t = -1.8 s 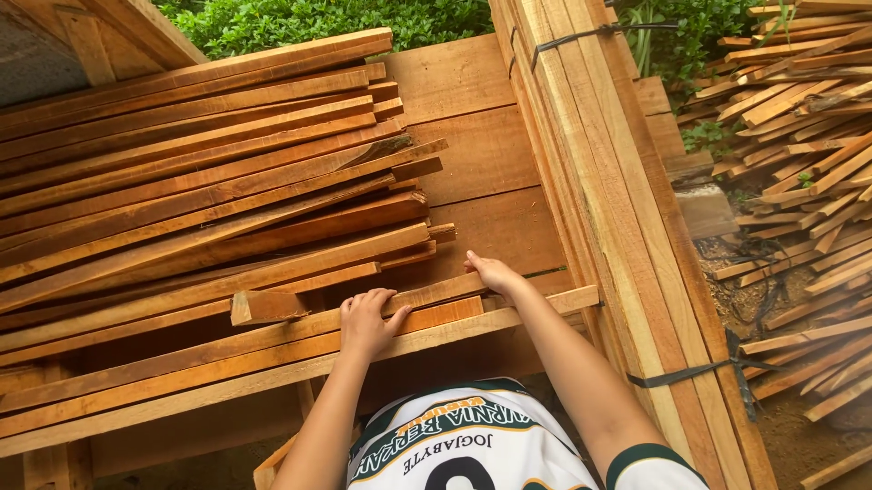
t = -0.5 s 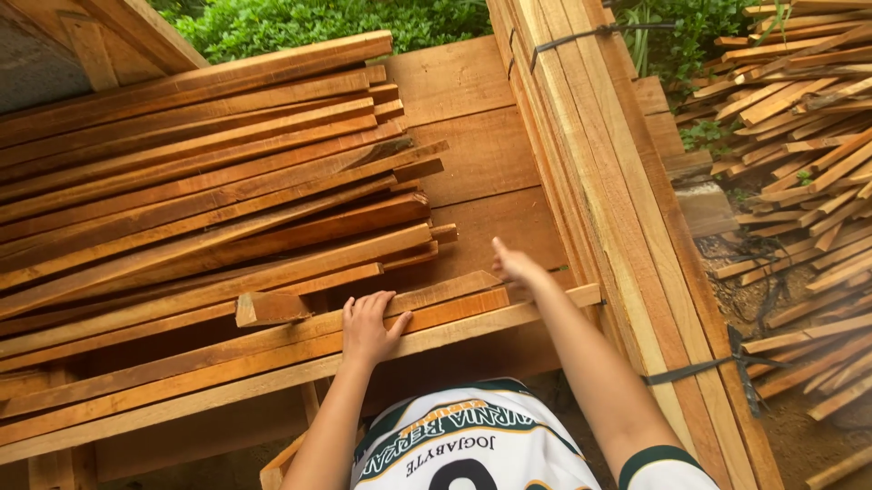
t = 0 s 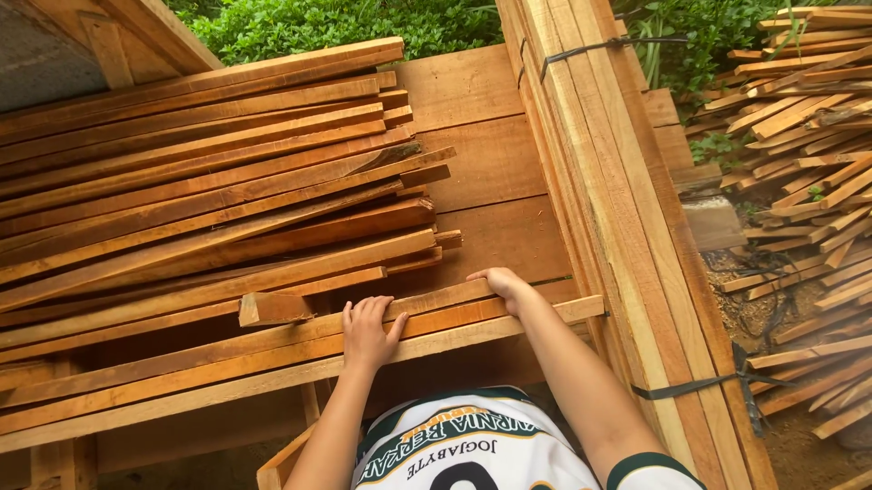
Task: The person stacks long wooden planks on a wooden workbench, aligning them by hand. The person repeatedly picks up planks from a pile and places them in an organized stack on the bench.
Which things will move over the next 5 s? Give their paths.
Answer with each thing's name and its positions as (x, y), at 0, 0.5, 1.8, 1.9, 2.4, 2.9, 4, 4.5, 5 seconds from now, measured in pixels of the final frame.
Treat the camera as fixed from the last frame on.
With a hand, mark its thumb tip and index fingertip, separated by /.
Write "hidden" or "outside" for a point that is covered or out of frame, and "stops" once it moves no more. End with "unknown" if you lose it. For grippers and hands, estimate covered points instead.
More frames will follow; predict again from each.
long pale wooden plank: (259, 382) (259, 382) (228, 398) (220, 399) (207, 402) (209, 398) (210, 388) stops
left hand: (406, 316)/(393, 300) (405, 317)/(393, 303) (409, 320)/(394, 299) (409, 320)/(393, 298) (407, 321)/(393, 300) (407, 317)/(394, 299) (406, 307)/(395, 297) (395, 316)/(383, 303) (259, 391)/(220, 342)
right hand: (477, 274)/(466, 280) (476, 272)/(483, 274) (535, 277)/(516, 277) (522, 280)/(502, 279) (523, 261)/(491, 264) (497, 273)/(492, 274) (501, 269)/(483, 281) (441, 303)/(439, 294) (333, 379)/(343, 327)

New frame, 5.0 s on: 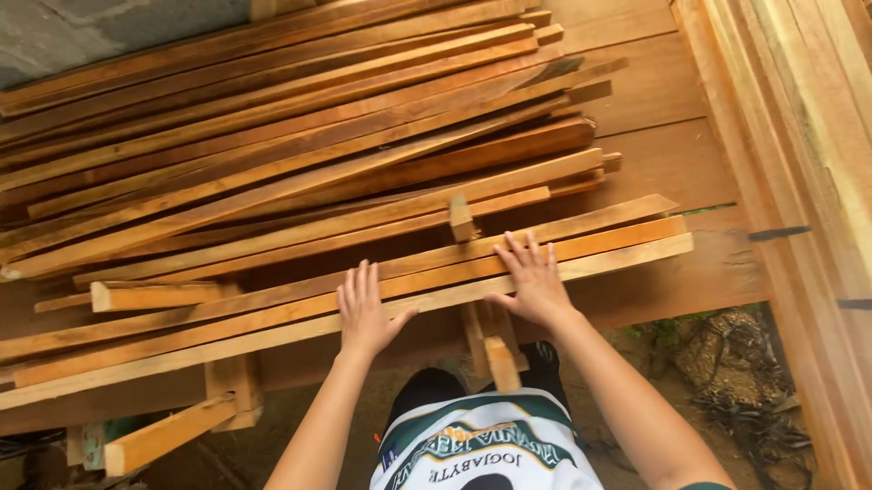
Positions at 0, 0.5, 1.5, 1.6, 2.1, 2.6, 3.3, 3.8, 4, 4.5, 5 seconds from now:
long pale wooden plank: (327, 325) (327, 325) (327, 325) (327, 325) (327, 325) (311, 335) (314, 336) (295, 337) (295, 337) (239, 343) (227, 347)
brown plank with pointed ends: (347, 279) (347, 279) (347, 279) (347, 279) (347, 279) (347, 279) (347, 279) (347, 279) (347, 279) (305, 297) (303, 298)
left hand: (415, 312)/(375, 264) (378, 336)/(357, 283) (306, 352)/(297, 287) (305, 352)/(297, 288) (284, 351)/(283, 348) (257, 314)/(281, 324) (260, 316)/(284, 336) (87, 413)/(81, 388) (90, 383)/(139, 387) (122, 373)/(167, 348) (160, 364)/(188, 340)
right hand: (489, 299)/(496, 247) (481, 299)/(491, 248) (355, 343)/(339, 278) (351, 342)/(340, 279) (360, 336)/(365, 333) (413, 283)/(413, 284) (361, 327)/(374, 350) (173, 365)/(180, 349) (130, 333)/(167, 304) (89, 324)/(170, 309) (76, 333)/(160, 306)

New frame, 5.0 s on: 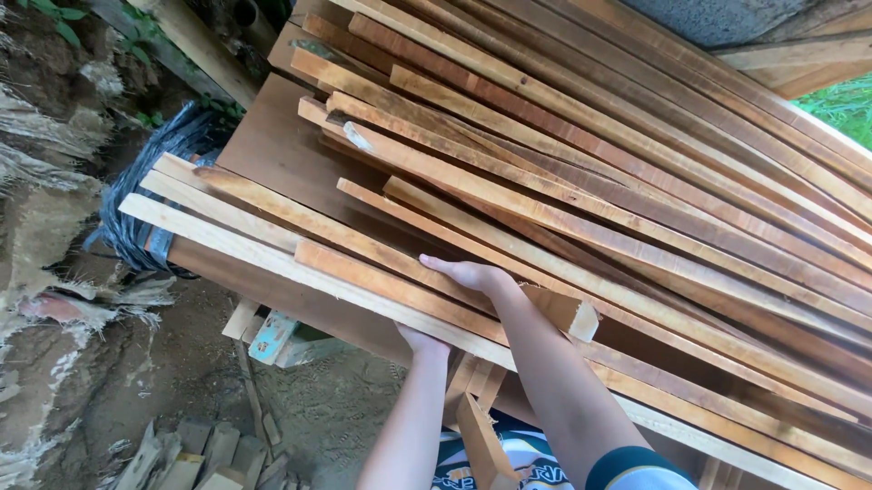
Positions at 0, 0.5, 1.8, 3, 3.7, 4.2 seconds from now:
long pale wooden plank: (470, 343) (468, 341) (468, 341) (553, 378) stops
brown plank with pointed ends: (490, 305) (488, 303) (479, 277) stops
left hand: (395, 311)/(420, 296) (413, 323)/(434, 310) (412, 327)/(403, 333) (587, 385)/(549, 379) (548, 379)/(529, 372) (534, 371)/(522, 367)
right hand: (412, 261)/(451, 263) (414, 263)/(452, 261) (443, 304)/(449, 273) (619, 425)/(638, 353) (627, 430)/(631, 357) (626, 428)/(629, 355)

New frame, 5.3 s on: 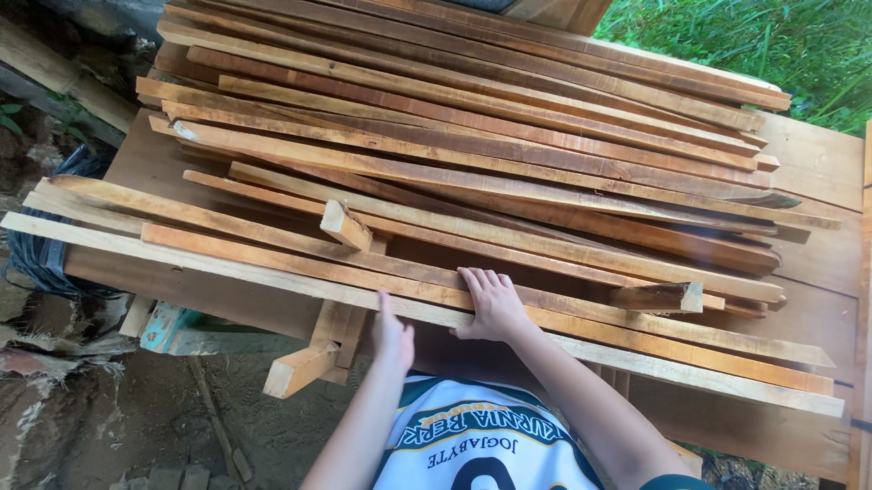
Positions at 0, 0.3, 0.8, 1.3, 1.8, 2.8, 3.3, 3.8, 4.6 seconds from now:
long pale wooden plank: (395, 305) (392, 301) (378, 291) (379, 287) (345, 279) (326, 294) (385, 319) stops
orange wooden plank: (456, 298) (456, 298) (438, 324) (452, 330) (451, 312) stops
brown plank with pointed ends: (416, 271) (416, 271) (397, 296) (408, 291) (365, 245) (370, 270) (414, 288) stops
left hand: (381, 290)/(388, 308) (398, 267)/(392, 300) (387, 265)/(385, 294) (389, 268)/(388, 292) (355, 388)/(370, 386) (225, 240)/(266, 264) (257, 291)/(282, 298) (334, 358)/(338, 356) (439, 338)/(472, 278)
right hand: (460, 334)/(462, 269) (452, 332)/(460, 268) (423, 301)/(445, 293) (426, 298)/(443, 291) (376, 288)/(375, 275) (244, 233)/(294, 242) (315, 290)/(314, 252) (471, 348)/(486, 280) (482, 347)/(488, 285)

